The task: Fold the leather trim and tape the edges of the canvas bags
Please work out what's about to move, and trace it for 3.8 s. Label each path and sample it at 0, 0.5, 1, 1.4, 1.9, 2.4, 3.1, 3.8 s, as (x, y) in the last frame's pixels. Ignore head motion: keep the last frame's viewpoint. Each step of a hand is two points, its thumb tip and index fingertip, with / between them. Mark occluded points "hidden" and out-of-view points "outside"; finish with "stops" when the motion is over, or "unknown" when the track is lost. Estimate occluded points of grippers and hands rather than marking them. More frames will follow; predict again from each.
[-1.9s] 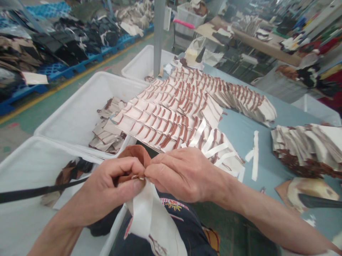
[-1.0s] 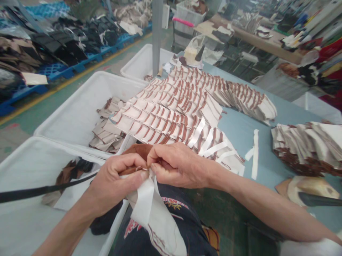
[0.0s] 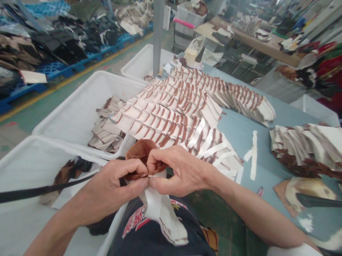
cream canvas bag with brown trim: (152, 191) (149, 196) (155, 188) (148, 196) (146, 193) (149, 190) (154, 178) (135, 198)
white tape strip: (153, 201) (167, 216) (174, 209) (167, 214) (161, 206) (163, 206) (160, 203) (156, 203)
left hand: (146, 178)/(141, 188) (154, 184)/(136, 207) (156, 197)/(149, 210) (152, 188)/(135, 203) (143, 183)/(141, 197) (155, 171)/(132, 189) (151, 177)/(148, 190) (142, 172)/(138, 188)
right hand: (156, 182)/(156, 176) (162, 188)/(162, 197) (165, 179)/(165, 187) (157, 193)/(161, 190) (151, 184)/(155, 185) (161, 181)/(161, 181) (154, 181)/(170, 184) (147, 167)/(157, 179)

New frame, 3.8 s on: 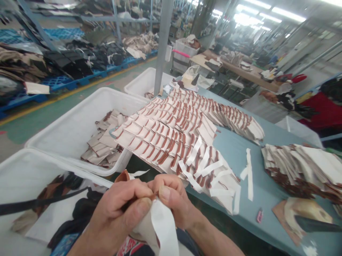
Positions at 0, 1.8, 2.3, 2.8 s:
cream canvas bag with brown trim: (145, 224) hidden hidden (100, 195)

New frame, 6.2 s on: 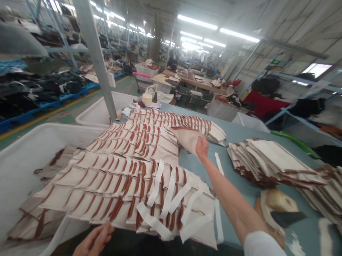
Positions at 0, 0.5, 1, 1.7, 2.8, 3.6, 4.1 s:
cream canvas bag with brown trim: (188, 139) (219, 153) outside outside outside hidden hidden
right hand: (193, 135)/(196, 134) (251, 133)/(241, 145) outside outside outside unknown

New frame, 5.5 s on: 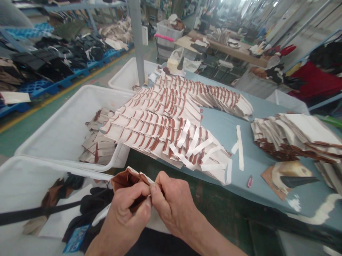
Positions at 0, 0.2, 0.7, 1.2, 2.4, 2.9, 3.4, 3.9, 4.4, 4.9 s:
cream canvas bag with brown trim: (147, 203) (149, 203) (142, 199) (139, 195) (149, 174) (158, 169) (153, 171) (150, 172) (147, 170) (154, 174)
white tape strip: (182, 158) (182, 158) (182, 158) (182, 158) (182, 158) (176, 152) (174, 152) (172, 152) (172, 154) (161, 156)
left hand: (146, 195)/(151, 211) (147, 191)/(154, 205) (147, 194)/(146, 207) (148, 191)/(149, 203) (149, 168)/(148, 179) (156, 161)/(155, 174) (152, 164)/(151, 176) (149, 164)/(148, 177) (152, 162)/(150, 167) (161, 164)/(160, 167)
right hand: (152, 184)/(158, 195) (156, 179)/(160, 195) (151, 200)/(156, 209) (148, 200)/(156, 200) (156, 185)/(158, 183) (177, 152)/(177, 151) (173, 150)/(175, 148) (172, 151)/(173, 153) (172, 152)/(174, 155) (164, 148)/(166, 161)

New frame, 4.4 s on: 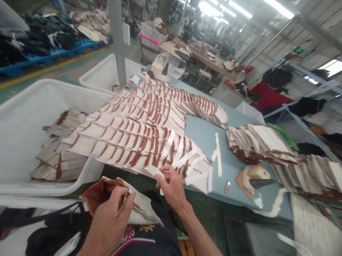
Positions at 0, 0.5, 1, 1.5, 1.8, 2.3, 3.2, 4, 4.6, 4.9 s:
cream canvas bag with brown trim: (126, 204) (134, 217) (120, 232) (113, 242) (106, 241) (107, 228) (96, 226) (93, 217) (92, 221) (98, 218)
white tape strip: (157, 175) (144, 191) (128, 209) (122, 215) (116, 218) (127, 227) (126, 214) (122, 212) (121, 224) (124, 218)
left hand: (133, 193)/(130, 198) (143, 203)/(143, 202) (133, 218)/(129, 230) (118, 230)/(110, 231) (105, 232)/(105, 251) (102, 215)/(93, 251) (101, 215)/(93, 253) (104, 215)/(114, 221) (107, 219)/(116, 230) (110, 209)/(116, 219)
right hand: (156, 175)/(159, 176) (147, 188)/(149, 196) (128, 207)/(130, 212) (123, 206)/(125, 215) (115, 208)/(122, 216) (117, 222)/(127, 232) (109, 212)/(119, 222) (112, 208)/(119, 214) (107, 219)/(115, 217) (107, 204)/(122, 204)

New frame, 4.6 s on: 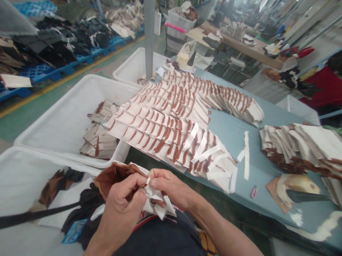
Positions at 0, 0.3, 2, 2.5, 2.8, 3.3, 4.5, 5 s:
cream canvas bag with brown trim: (134, 185) (139, 183) (146, 207) (152, 201) (156, 202) (148, 218) (156, 227) (151, 219)
white tape strip: (154, 193) (157, 189) (162, 215) (149, 219) (152, 218) (157, 234) outside (130, 245)
left hand: (144, 186)/(151, 196) (148, 178)/(152, 188) (126, 214)/(145, 205) (140, 182)/(140, 193) (136, 197)/(152, 191) (137, 191)/(142, 210) (157, 209)/(139, 234) (115, 206)/(121, 214)
right hand: (145, 186)/(149, 187) (145, 174)/(155, 178) (119, 239)/(110, 181) (127, 216)/(160, 190) (149, 183)/(160, 200) (148, 207)/(168, 210) (160, 215)/(169, 228) (178, 187)/(178, 182)

